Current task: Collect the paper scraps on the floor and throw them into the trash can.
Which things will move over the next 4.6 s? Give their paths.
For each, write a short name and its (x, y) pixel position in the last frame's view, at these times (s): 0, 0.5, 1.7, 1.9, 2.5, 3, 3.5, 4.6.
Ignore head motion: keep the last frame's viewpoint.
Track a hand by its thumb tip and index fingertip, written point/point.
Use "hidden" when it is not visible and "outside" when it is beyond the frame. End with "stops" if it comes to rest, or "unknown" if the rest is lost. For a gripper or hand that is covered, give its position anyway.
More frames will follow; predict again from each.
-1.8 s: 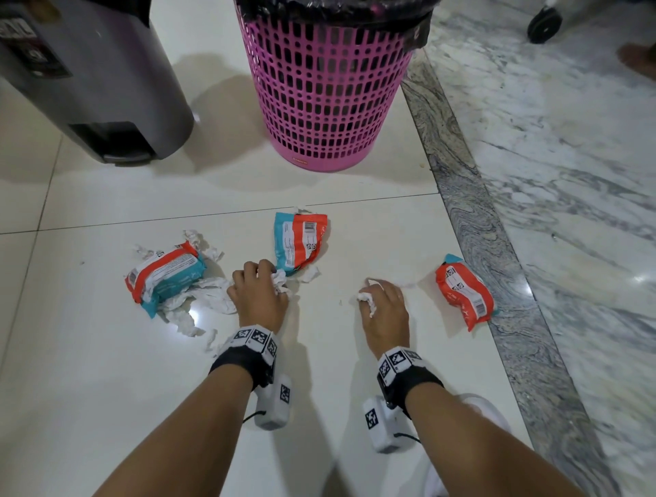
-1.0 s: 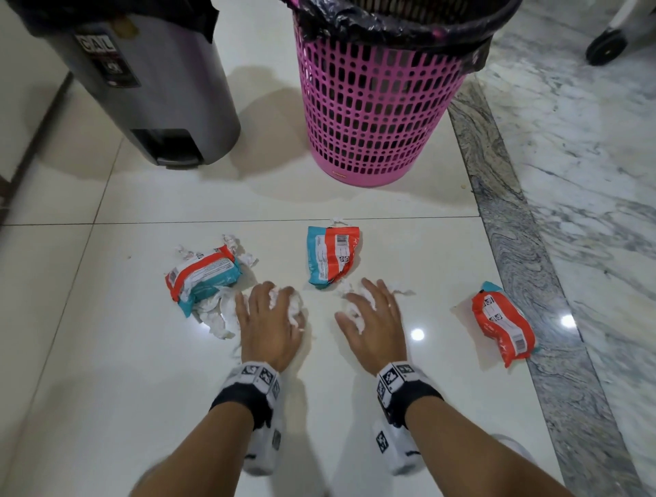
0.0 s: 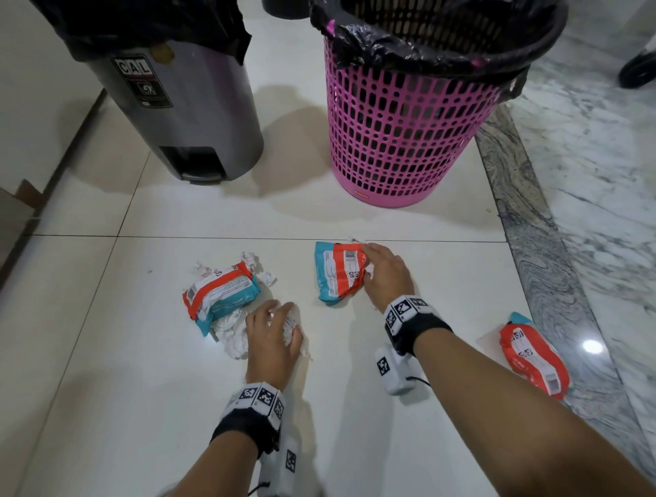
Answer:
red and teal packaging bag: (221, 295) (221, 295) (221, 295) (221, 295) (221, 295) (221, 295) (221, 295) (294, 269)
red and teal packaging bag: (340, 271) (379, 270) (491, 263) stops
bunch of white paper scraps: (244, 330) (241, 328) (243, 330) (243, 329) (243, 329) (242, 332) (242, 319) (258, 320)
small wad of white paper scraps: (369, 271) (420, 288) (341, 287) (347, 280) (419, 313) (312, 294) (290, 279) (286, 267)
left hand: (295, 328)/(290, 306) (290, 321)/(288, 312) (299, 340)/(301, 323) (299, 341)/(303, 323) (290, 328)/(291, 313) (254, 346)/(249, 332) (257, 321)/(247, 306) (265, 323)/(260, 314)
right hand: (365, 272)/(359, 254) (416, 283)/(414, 278) (339, 283)/(331, 271) (349, 277)/(344, 273) (412, 305)/(408, 298) (301, 293)/(292, 283) (285, 277)/(282, 272) (278, 271)/(289, 260)

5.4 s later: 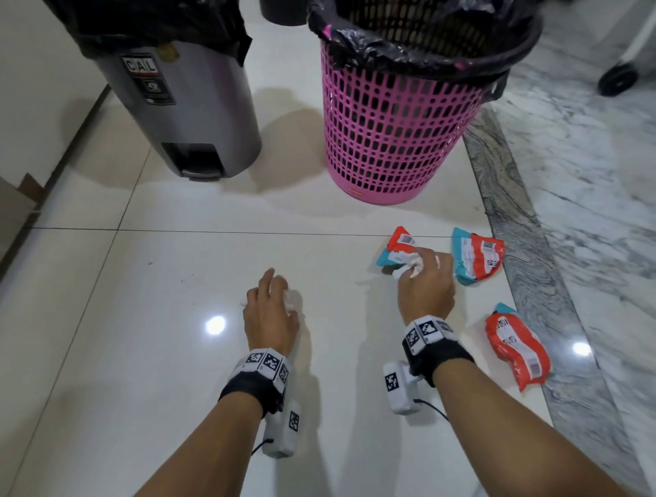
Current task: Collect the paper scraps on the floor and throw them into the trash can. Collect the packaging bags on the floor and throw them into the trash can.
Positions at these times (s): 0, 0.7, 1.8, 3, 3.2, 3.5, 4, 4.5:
red and teal packaging bag: (403, 253) (415, 264) (415, 264) (415, 264) (415, 264) (416, 273) (385, 274) (390, 247)
red and teal packaging bag: (477, 255) (477, 255) (477, 255) (477, 255) (477, 255) (477, 255) (463, 251) (443, 300)
mostly red packaging bag: (518, 346) (518, 346) (518, 346) (518, 346) (518, 346) (527, 354) (497, 231) (463, 255)
bunch of white paper scraps: (288, 300) (290, 310) (315, 246) hidden hidden hidden hidden (395, 86)
small wad of white paper scraps: (409, 264) (361, 311) (419, 225) hidden hidden hidden hidden (407, 107)
left hand: (288, 314)/(288, 288) (295, 321)/(296, 312) (327, 234)/(323, 229) (510, 52)/(519, 52) (471, 240)/(483, 216) (419, 294)/(416, 258) (394, 298)/(396, 259) (401, 263)/(395, 245)
right hand: (408, 272)/(408, 256) (355, 306)/(352, 302) (414, 204)/(416, 198) (573, 56)/(565, 43) (507, 232)/(502, 224) (479, 338)/(476, 309) (471, 245)/(476, 227) (452, 273)/(453, 259)

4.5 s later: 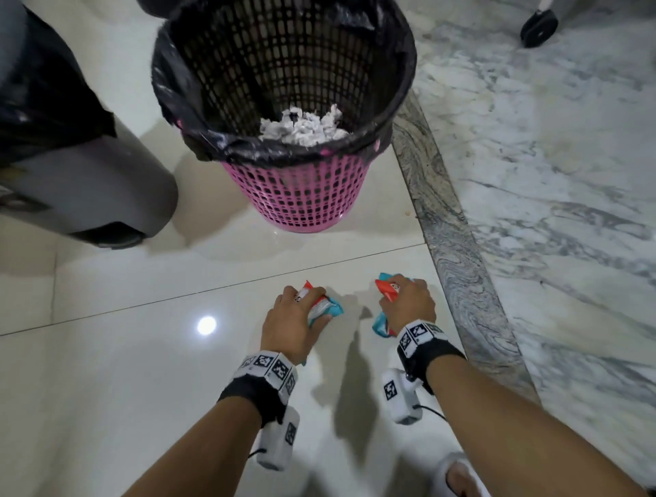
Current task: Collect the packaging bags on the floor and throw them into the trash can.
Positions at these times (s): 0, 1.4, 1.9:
red and teal packaging bag: (383, 322) hidden outside

